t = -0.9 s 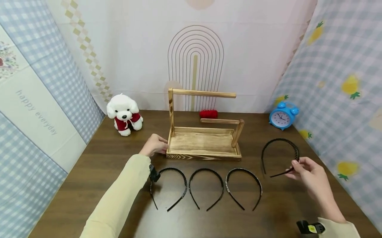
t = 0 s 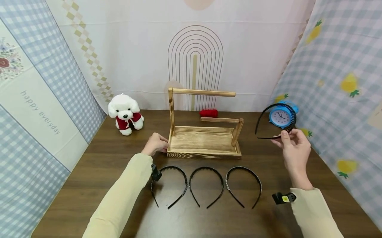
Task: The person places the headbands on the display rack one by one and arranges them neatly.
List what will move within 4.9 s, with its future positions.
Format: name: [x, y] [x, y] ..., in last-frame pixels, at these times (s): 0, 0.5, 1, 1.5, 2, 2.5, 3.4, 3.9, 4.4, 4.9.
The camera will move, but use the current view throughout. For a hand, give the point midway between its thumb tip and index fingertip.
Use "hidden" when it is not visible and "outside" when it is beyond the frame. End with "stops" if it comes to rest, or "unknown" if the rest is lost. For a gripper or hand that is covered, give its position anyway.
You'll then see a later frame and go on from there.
black toothed headband: [279, 104] [272, 96] [264, 91] [254, 90] [247, 89] [241, 87] [228, 86] [220, 86] [211, 86] [205, 87]
right hand: [283, 132] [275, 123] [266, 119] [256, 115] [248, 114] [241, 112] [228, 110] [220, 109] [211, 110] [205, 110]

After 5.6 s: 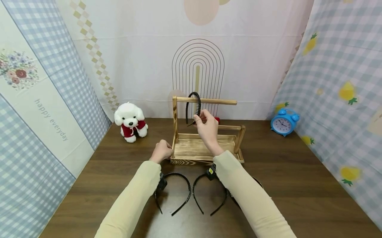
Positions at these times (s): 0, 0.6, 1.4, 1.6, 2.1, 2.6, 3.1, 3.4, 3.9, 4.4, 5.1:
black headband with silver decoration: [256, 180] [256, 180] [256, 180] [256, 180] [256, 180] [256, 180] [256, 180] [256, 180] [256, 180] [256, 180] [243, 172]
right hand: [196, 117] [189, 120] [195, 126] [198, 129] [206, 132] [216, 138] [229, 145] [235, 152] [244, 163] [255, 173] [261, 187]

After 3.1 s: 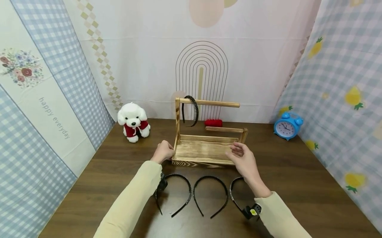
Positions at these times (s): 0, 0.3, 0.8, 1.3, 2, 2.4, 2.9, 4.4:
black headband with silver decoration: [241, 178] [241, 178] [241, 178] [241, 178] [245, 177] [246, 176] [250, 169] [259, 126]
right hand: [231, 147] [237, 155] [246, 166] [257, 176] [263, 191] [264, 194] [267, 186] [271, 150]

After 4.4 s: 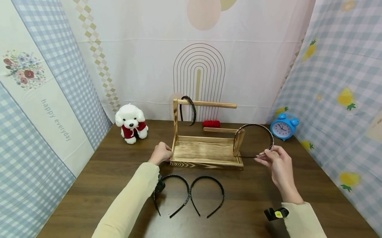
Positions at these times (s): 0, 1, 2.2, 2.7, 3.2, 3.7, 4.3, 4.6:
black headband with silver decoration: [254, 124] [252, 111] [245, 100] [241, 99] [236, 98] [231, 97] [225, 96] [221, 97]
right hand: [267, 150] [260, 135] [251, 123] [246, 121] [240, 120] [235, 118] [228, 118] [224, 118]

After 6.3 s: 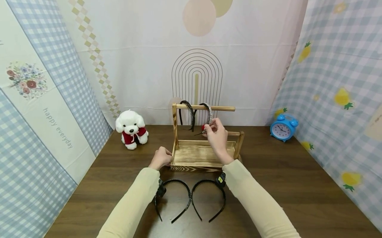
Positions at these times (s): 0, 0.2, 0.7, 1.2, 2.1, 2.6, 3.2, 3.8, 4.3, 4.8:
black toothed headband: [208, 180] [208, 180] [208, 180] [208, 180] [208, 180] [208, 180] [208, 180] [211, 177] [211, 169] [209, 161]
right hand: [208, 125] [206, 125] [202, 126] [202, 128] [212, 151] [216, 173] [224, 192] [225, 191] [226, 185] [225, 177]

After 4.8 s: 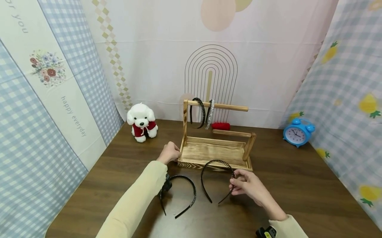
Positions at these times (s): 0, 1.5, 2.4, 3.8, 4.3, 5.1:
black toothed headband: [217, 161] [218, 133] [217, 128] [225, 126] [230, 127] [238, 129]
right hand: [232, 178] [228, 155] [223, 151] [228, 149] [233, 150] [240, 151]

